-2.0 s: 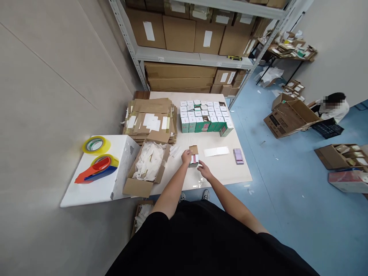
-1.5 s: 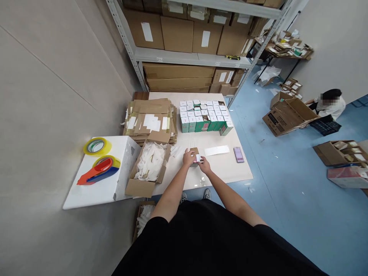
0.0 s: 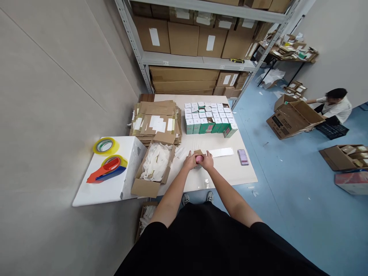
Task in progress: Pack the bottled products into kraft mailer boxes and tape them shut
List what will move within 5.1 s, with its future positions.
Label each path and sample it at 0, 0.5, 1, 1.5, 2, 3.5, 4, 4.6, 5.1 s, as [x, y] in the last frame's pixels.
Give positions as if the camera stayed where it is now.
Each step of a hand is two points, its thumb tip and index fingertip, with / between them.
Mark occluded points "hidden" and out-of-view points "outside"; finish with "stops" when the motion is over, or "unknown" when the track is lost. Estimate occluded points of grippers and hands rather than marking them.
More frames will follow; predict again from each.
small green and white product box: [198, 162] [198, 161] [201, 163] [208, 165] stops
pink bottle: [199, 159] [199, 159] [212, 145] [212, 137] [222, 146] [225, 135] stops
left hand: [199, 167]/[197, 155] [199, 167]/[197, 155] [199, 150]/[197, 147] [201, 141]/[196, 134] [224, 143]/[226, 128] [231, 132]/[212, 107] [230, 131]/[208, 107] [228, 130]/[208, 109] [229, 132]/[208, 112]
right hand: [199, 161]/[201, 156] [198, 162]/[201, 157] [212, 146]/[214, 138] [227, 130]/[225, 128] [221, 148]/[217, 152] [226, 154]/[231, 128] [226, 154]/[232, 127] [220, 153]/[232, 127] [222, 153]/[235, 128]

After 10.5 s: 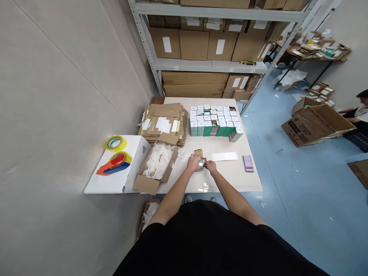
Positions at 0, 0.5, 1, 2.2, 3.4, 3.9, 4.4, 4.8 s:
small green and white product box: [201, 164] [200, 164] [199, 165] [200, 164] [200, 162] [197, 148] stops
left hand: [202, 166]/[202, 158] [201, 167]/[199, 159] [194, 160]/[193, 158] [197, 167]/[199, 162] [197, 163]/[195, 157] [195, 147]/[193, 143] [195, 143]/[192, 138] [202, 140]/[200, 133]

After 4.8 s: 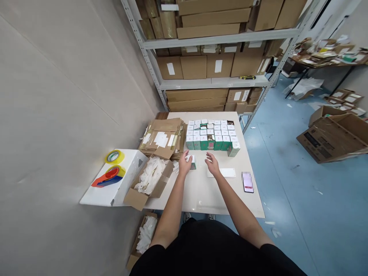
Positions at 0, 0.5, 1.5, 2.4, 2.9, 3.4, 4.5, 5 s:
orange and blue tape dispenser: [109, 176] [109, 176] [113, 180] [188, 172] [229, 192] hidden [232, 201] [232, 201]
left hand: [191, 156]/[189, 150] [171, 165]/[167, 157] [74, 212]/[72, 205] [150, 167]/[150, 161] [186, 167]/[186, 161] [192, 162]/[191, 157] [149, 144]/[147, 138] [152, 146]/[149, 144]
right hand: [206, 160]/[207, 153] [186, 162]/[186, 154] [116, 185]/[114, 181] [187, 180]/[188, 171] [227, 198]/[228, 193] unknown

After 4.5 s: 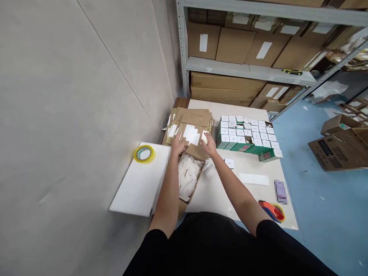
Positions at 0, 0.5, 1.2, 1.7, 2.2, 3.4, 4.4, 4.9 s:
kraft mailer box with white labels: [194, 136] [193, 134] [194, 131] [194, 129] [183, 121] [238, 130] [262, 164] [247, 172]
left hand: [184, 140]/[180, 132] [181, 139]/[176, 136] [181, 136]/[182, 131] [178, 132]/[179, 126] [172, 127]/[170, 125] [212, 146]/[209, 137] unknown
right hand: [201, 139]/[203, 132] [194, 146]/[196, 142] [196, 145]/[198, 140] [196, 144]/[199, 138] [193, 137]/[197, 133] [255, 155]/[257, 145] [289, 190]/[287, 176] [273, 199]/[270, 185]

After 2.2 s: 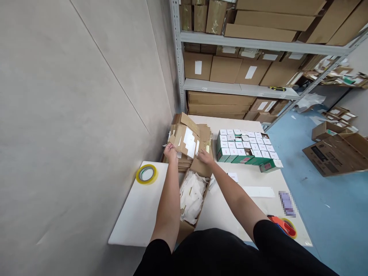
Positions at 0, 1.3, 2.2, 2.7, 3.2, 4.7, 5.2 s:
kraft mailer box with white labels: [185, 138] [240, 144] [266, 176] [253, 185] [247, 191] [241, 203] [246, 208]
left hand: [175, 145]/[172, 142] [216, 162]/[212, 152] unknown
right hand: [196, 153]/[199, 148] [260, 168]/[260, 158] [299, 203]/[295, 188] [286, 215]/[280, 199] [275, 218]/[272, 202] [262, 229]/[257, 220] [269, 221]/[265, 215]

